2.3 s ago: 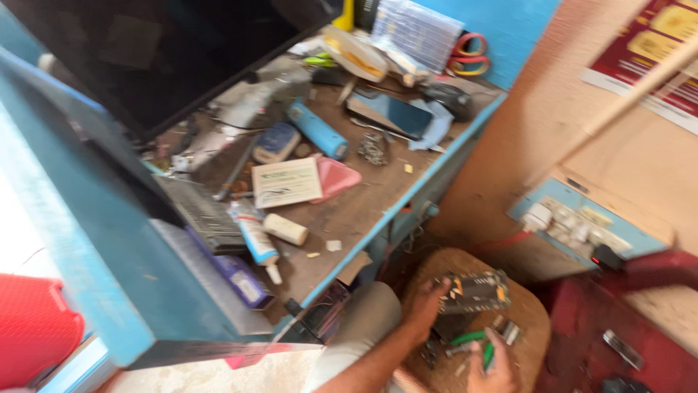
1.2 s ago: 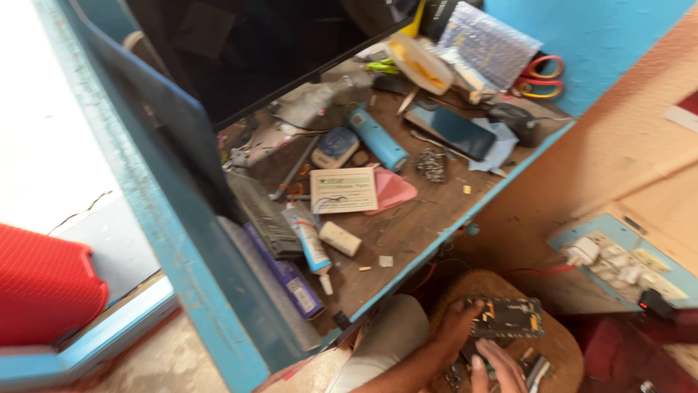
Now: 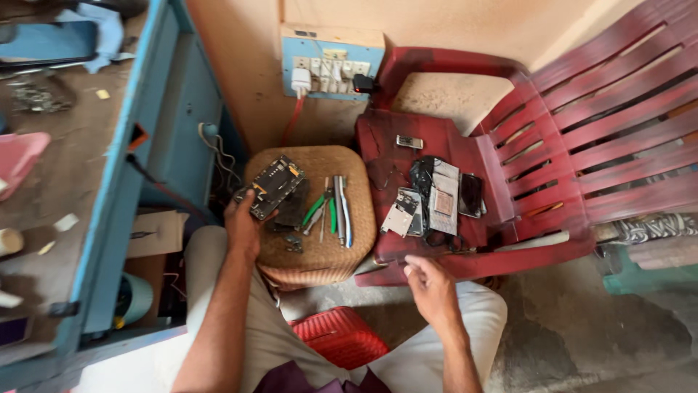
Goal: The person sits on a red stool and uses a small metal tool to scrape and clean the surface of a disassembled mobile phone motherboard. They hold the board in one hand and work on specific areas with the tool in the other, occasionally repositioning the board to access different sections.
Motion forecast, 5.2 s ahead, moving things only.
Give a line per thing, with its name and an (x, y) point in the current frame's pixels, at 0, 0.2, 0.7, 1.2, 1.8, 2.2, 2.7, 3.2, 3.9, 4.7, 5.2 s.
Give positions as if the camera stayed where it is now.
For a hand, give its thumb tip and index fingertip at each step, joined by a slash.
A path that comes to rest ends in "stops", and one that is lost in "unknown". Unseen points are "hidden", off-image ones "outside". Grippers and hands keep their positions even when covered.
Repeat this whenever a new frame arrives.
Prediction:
opened phone chassis with circuit board: (270, 187) (273, 194) (289, 203) (271, 226) (184, 271) (218, 235) (261, 217) (279, 203) (291, 201) stops
bubble-wrap packet with phone battery: (444, 196) (444, 196) (444, 196) (444, 196) (444, 196) (444, 196) (444, 196) (444, 196) (444, 196) (439, 211) (441, 212)
left hand: (250, 190)/(257, 186) (250, 196)/(255, 191) (269, 206)/(273, 200) (250, 224)/(257, 221) (164, 265)/(169, 269) (203, 230)/(212, 229) (238, 215)/(249, 213) (256, 205)/(264, 199) (266, 203)/(276, 198) stops
right hand: (408, 266)/(408, 255) (447, 253)/(447, 243) (433, 338)/(431, 340) (440, 311)/(443, 315) (451, 305)/(455, 308) (444, 297)/(448, 299) (420, 280)/(423, 280) (406, 285)/(408, 285) (416, 292)/(418, 291) (430, 225)/(447, 221) (433, 232)/(451, 225)

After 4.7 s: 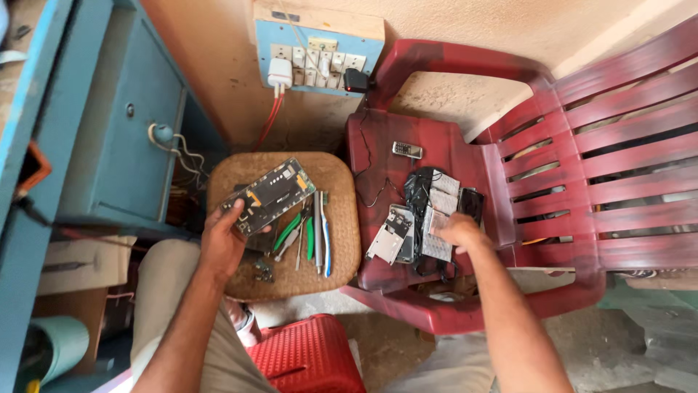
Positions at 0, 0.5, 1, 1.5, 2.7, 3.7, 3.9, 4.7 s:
opened phone chassis with circuit board: (268, 198) (271, 200) (272, 199) (260, 191) (240, 183) (251, 188) stops
bubble-wrap packet with phone battery: (441, 216) (442, 215) (445, 213) (447, 210) (447, 210) (453, 205) (449, 199) (449, 187)
white phone inner frame: (390, 235) (390, 235) (390, 235) (387, 237) (401, 236) stops
left hand: (237, 202)/(251, 194) (240, 203)/(252, 195) (242, 201)/(254, 195) (227, 198)/(239, 190) (210, 193)/(218, 183) (220, 195)/(228, 190) stops
right hand: (429, 230)/(448, 226) (431, 235)/(452, 227) (432, 232)/(465, 223) (384, 244)/(421, 223) (411, 238)/(422, 241) (452, 210)/(457, 215) (431, 213)/(455, 215) (434, 210)/(451, 212)

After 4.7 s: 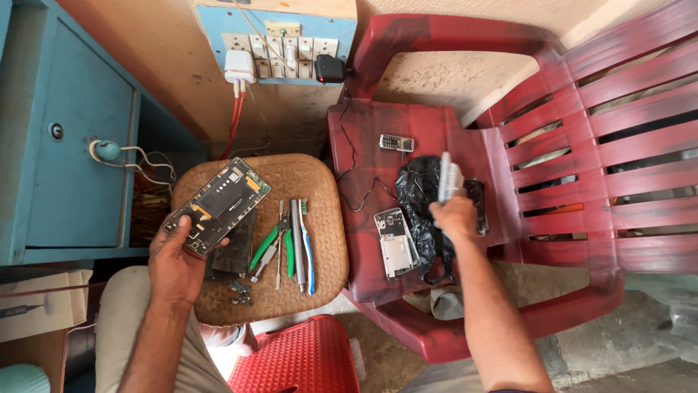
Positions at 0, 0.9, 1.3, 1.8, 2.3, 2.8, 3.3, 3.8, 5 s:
opened phone chassis with circuit board: (219, 205) (220, 205) (215, 193) (210, 188) (216, 198) (221, 195) (222, 196) (226, 200) (218, 195)
small silver metal scraping tool: hidden hidden hidden hidden hidden hidden hidden (295, 256) outside
bubble-wrap packet with phone battery: (448, 183) (448, 202) stops
black smartphone: (476, 203) (496, 206) (483, 195) (482, 213) stops
black phone back cover: (233, 245) (233, 245) (233, 245) (233, 245) (233, 245) (233, 245) (241, 239) (239, 224) (239, 224)
left hand: (183, 217)/(194, 211) (183, 216)/(193, 209) (175, 211)/(187, 199) (173, 206)/(187, 192) (183, 210)/(191, 200) (189, 208)/(199, 197) (190, 208)/(200, 198) (193, 210)/(205, 201) (184, 209)/(194, 198)
right hand: (434, 205)/(453, 206) (476, 211)/(488, 214) (471, 201)/(504, 202) (354, 278)/(357, 259) (294, 269)/(298, 260) (251, 271)/(267, 265) (266, 261)/(273, 257) (315, 288)/(313, 280) outside

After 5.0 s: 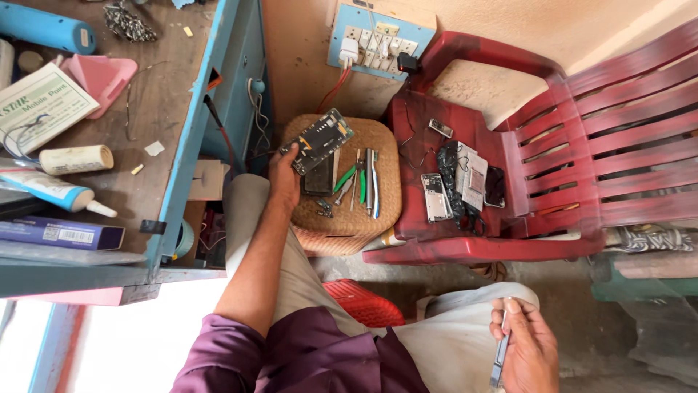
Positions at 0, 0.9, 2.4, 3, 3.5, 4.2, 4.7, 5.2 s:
opened phone chassis with circuit board: (317, 140) (327, 176) (371, 187) (397, 187) (393, 194) stops
small silver metal scraping tool: (502, 351) hidden (409, 205) (448, 199) (406, 204) (402, 205) (395, 204) (395, 205)
left hand: (294, 145)/(299, 140) (302, 172)/(310, 169) (354, 179)/(363, 176) (378, 182)/(386, 177) (373, 188)/(379, 184) (371, 187)/(381, 182) (367, 195)/(383, 174) (367, 194)/(386, 175)
right hand: (513, 307)/(504, 302) (351, 319)/(356, 308) (411, 197)/(403, 185) (442, 184)/(433, 169) (398, 196)/(399, 182) (391, 195)/(392, 181) (382, 198)/(384, 182) (384, 199)/(385, 185)

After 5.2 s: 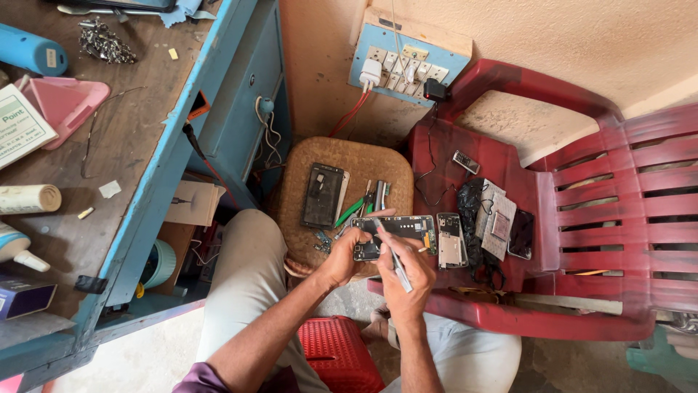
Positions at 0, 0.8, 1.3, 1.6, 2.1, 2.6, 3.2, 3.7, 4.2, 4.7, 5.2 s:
small silver metal scraping tool: (395, 258) (411, 257) (435, 258) (432, 259) (429, 260) (430, 257) (427, 261) (392, 263) (414, 263) (399, 262) (397, 263)
left hand: (366, 237)/(391, 215) (364, 237)/(391, 212) (363, 238)/(389, 214) (363, 239)/(389, 216) (363, 241)/(388, 219) (361, 241)/(386, 218) (360, 242)/(383, 222) (369, 242)/(390, 216) (363, 241)/(369, 236) (360, 240)/(370, 231) (367, 236)/(377, 235)
right hand: (384, 248)/(386, 233) (402, 248)/(404, 231) (429, 245)/(433, 232) (428, 246)/(432, 233) (420, 246)/(426, 228) (422, 246)/(425, 230) (417, 246)/(420, 228) (387, 252)/(391, 238) (404, 250)/(405, 228) (389, 249)/(391, 234) (388, 250)/(391, 235)

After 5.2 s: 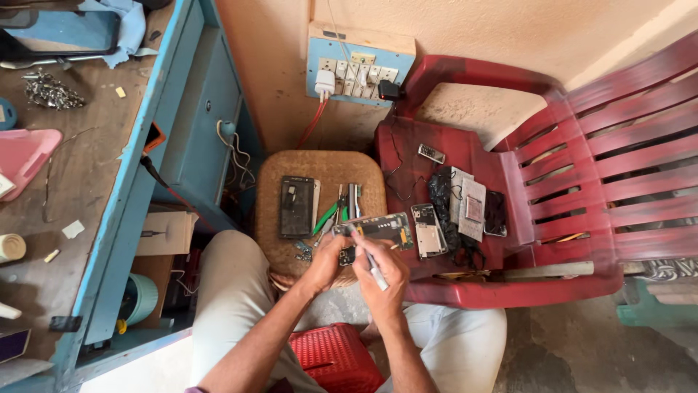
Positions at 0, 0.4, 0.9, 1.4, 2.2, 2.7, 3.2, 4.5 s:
left hand: (345, 240)/(355, 237) (351, 242)/(361, 235) (360, 243)/(364, 231) stops

